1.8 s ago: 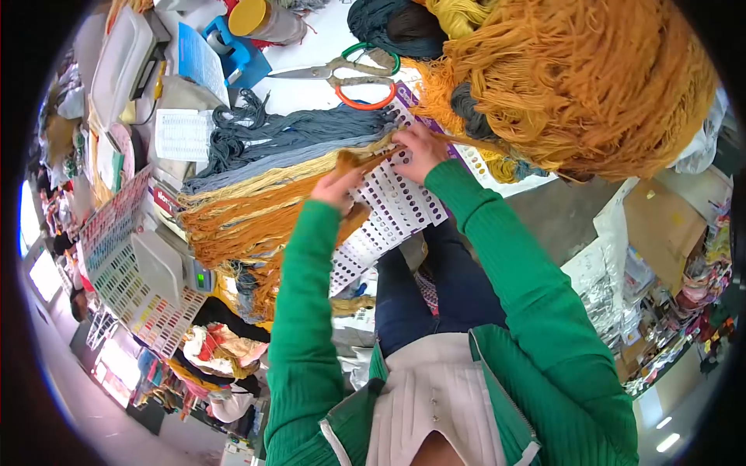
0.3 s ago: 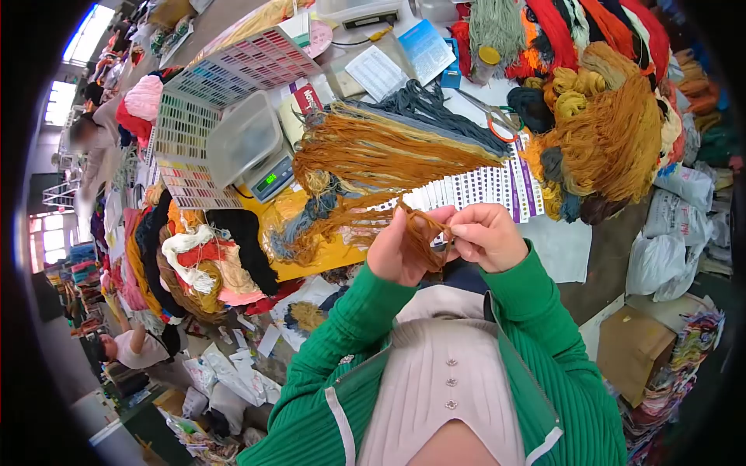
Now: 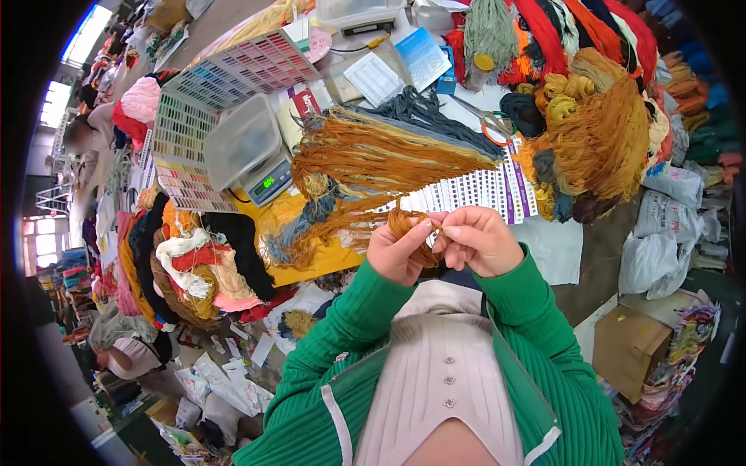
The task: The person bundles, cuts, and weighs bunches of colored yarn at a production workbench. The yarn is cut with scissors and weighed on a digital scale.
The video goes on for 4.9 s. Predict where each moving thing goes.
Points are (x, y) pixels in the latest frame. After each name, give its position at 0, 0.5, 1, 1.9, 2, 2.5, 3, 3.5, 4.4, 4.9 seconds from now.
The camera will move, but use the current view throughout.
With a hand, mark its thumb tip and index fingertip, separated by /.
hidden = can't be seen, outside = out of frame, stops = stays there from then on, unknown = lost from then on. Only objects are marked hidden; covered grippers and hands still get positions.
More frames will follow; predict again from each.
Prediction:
thin orange-brown yarn bunch: (414, 235) (387, 249) (394, 253) (415, 240) (424, 236) (463, 205) (525, 139) (406, 171) (518, 126) (518, 126)
left hand: (423, 226)/(441, 219) (402, 228)/(419, 220) (395, 222)/(425, 213) (409, 224)/(437, 206) (416, 228)/(440, 206) (418, 205)/(439, 202) (252, 224)/(248, 226) (330, 176)/(335, 176) (503, 170)/(500, 173) (497, 159)/(502, 159)
right hand: (455, 228)/(443, 230) (434, 233)/(422, 235) (425, 236)/(417, 241) (432, 236)/(418, 231) (435, 234)/(421, 227) (457, 214)/(448, 211) (644, 201)/(642, 207) (612, 178)/(610, 175) (511, 174)/(513, 162) (514, 173)/(514, 165)

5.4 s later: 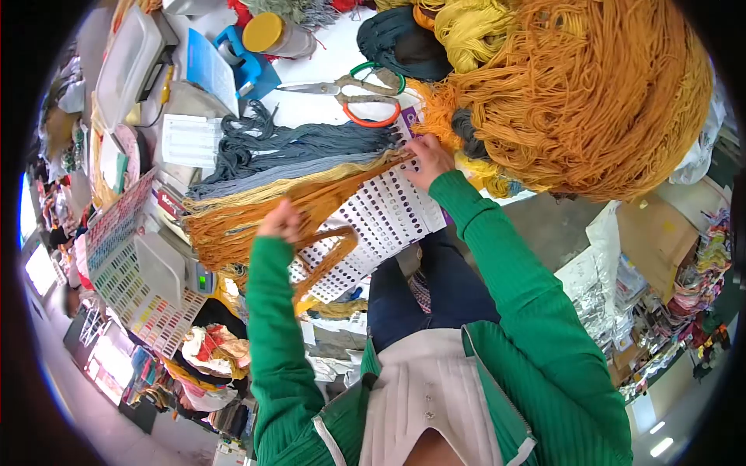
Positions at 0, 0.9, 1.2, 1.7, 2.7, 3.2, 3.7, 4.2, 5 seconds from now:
thin orange-brown yarn bunch: (329, 256) (295, 415) (304, 424) (298, 417) outside outside (307, 450) (313, 420) hidden
rust-orange cut yarn bundle: hidden hidden hidden hidden hidden (237, 263) (331, 441) outside outside
left hand: (285, 198)/(286, 219) (307, 392)/(310, 392) (308, 422)/(324, 420) (302, 403)/(308, 395) (311, 455)/(315, 446) (290, 434)/(299, 417) (321, 438)/(323, 433) (327, 410)/(320, 409) (336, 332)/(334, 327)
right hand: (408, 172)/(409, 149) (334, 409)/(333, 404) (321, 421)/(317, 416) (320, 415)/(312, 411) unknown

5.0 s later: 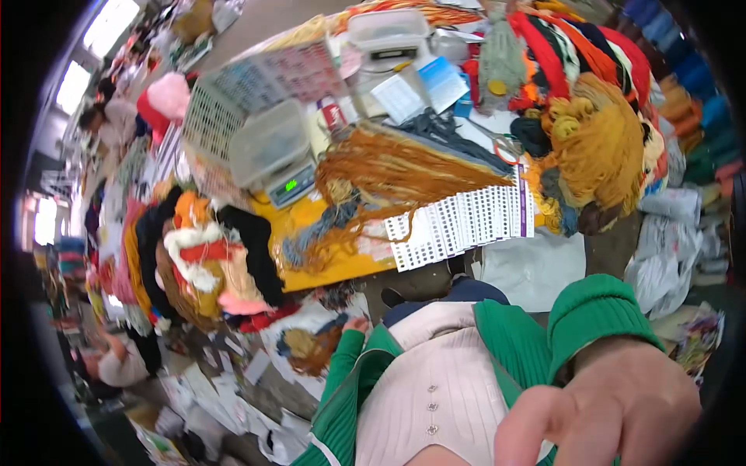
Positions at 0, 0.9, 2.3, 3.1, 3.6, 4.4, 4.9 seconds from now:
large golden-orange yarn hank: (600, 157) (600, 157) (614, 135) (607, 122) (292, 285) (264, 285) (246, 238)
left hand: (366, 323)/(364, 319) (421, 290)/(417, 288) (604, 129)/(605, 138) (687, 54)/(655, 27) (39, 231)/(145, 3) (235, 391)/(231, 378) (185, 335)/(173, 335)
right hand: outside (672, 144)/(667, 133) (631, 157)/(635, 137) (683, 120)/(689, 111) (559, 109)/(557, 99) (208, 329)/(181, 311) (222, 195)/(183, 181)

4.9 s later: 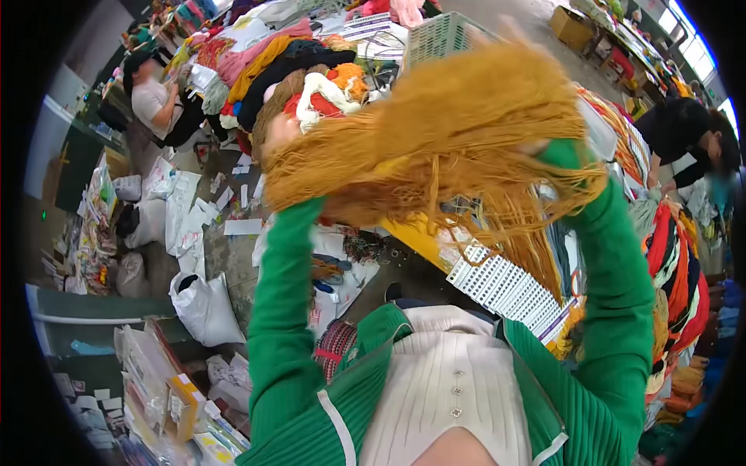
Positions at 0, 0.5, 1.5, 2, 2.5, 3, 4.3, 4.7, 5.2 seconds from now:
large golden-orange yarn hank: (431, 146) (448, 179) (407, 138) (488, 142) (451, 213) (522, 261) (518, 292) (533, 280) (447, 252)
left hand: (306, 143)/(293, 130) (384, 133)/(359, 104) (431, 240)/(437, 243) (294, 173)/(343, 150) (276, 318)/(439, 269) (594, 348)/(662, 225) (457, 285)/(480, 241) (484, 271)/(491, 225) (356, 284)/(360, 265)
right hand: (502, 116)/(496, 78) (478, 180)/(478, 152) (417, 119)/(412, 90) (420, 94)/(418, 70) (478, 136)/(467, 107) (462, 232)/(448, 210) (592, 168)/(583, 166) (555, 252)/(553, 249) (451, 218)/(459, 184)

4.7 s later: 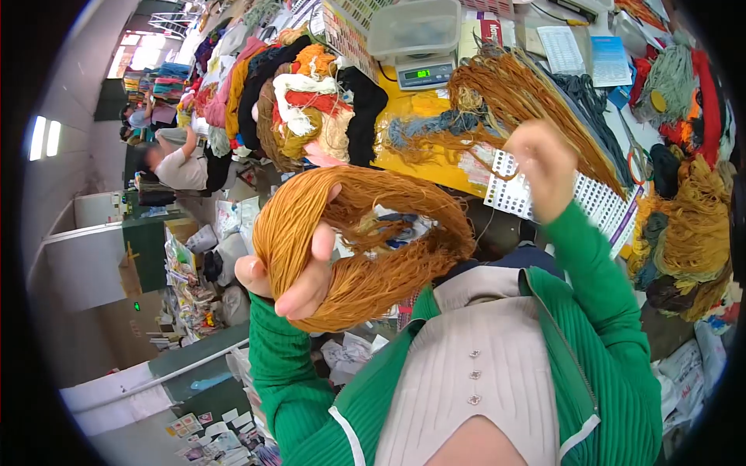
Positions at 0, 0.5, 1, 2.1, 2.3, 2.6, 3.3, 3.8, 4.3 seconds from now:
large golden-orange yarn hank: (356, 245) (393, 200) (358, 186) (364, 167) (375, 172) (372, 189) (304, 202) (296, 212) (276, 198)
left hand: (255, 262)/(333, 183) (329, 258)/(327, 240) (327, 191)/(314, 180) (278, 194)/(261, 187) (292, 163)/(271, 165) (297, 212)/(273, 211) (265, 214)/(240, 205) (232, 247)/(251, 185) (264, 233)/(293, 137)
right hand: (518, 154)/(515, 151) (389, 162)/(375, 125) (310, 164)/(289, 116) (461, 41)/(455, 7) (407, 112)/(403, 77) (440, 81)/(434, 46) (354, 94)/(325, 58) (347, 175)/(335, 137) (326, 185)/(316, 170)

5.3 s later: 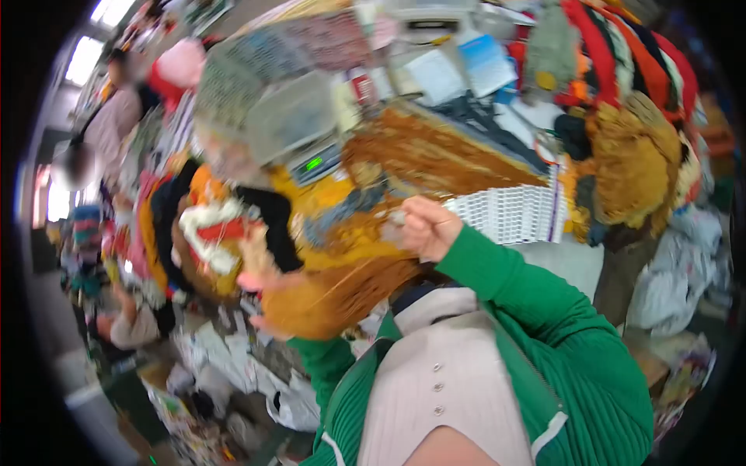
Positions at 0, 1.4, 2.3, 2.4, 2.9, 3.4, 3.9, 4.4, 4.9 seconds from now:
large golden-orange yarn hank: (332, 297) (363, 327) (345, 320) (352, 309) (330, 322) (300, 338) (274, 301) (268, 345) (307, 345)
scissors with orange and green handles: (536, 142) (536, 142) (538, 136) (537, 135) (539, 135) (563, 156) (408, 279) (344, 344) (357, 340)
left hand: (251, 322)/(255, 271) (274, 398)/(285, 411) (263, 380)/(267, 383) (266, 369)/(275, 370) (207, 419)/(222, 420) (205, 406)/(202, 392) (252, 300)/(209, 267) (261, 343)/(216, 314) (277, 348)/(289, 314)
right hand: (411, 205)/(410, 211) (410, 231)/(409, 229) (547, 154)/(552, 137) (547, 151)/(551, 134) (554, 151)/(552, 128) (565, 183)/(571, 151) (422, 299)/(394, 290) (337, 361)/(341, 370) (350, 364)/(351, 357)

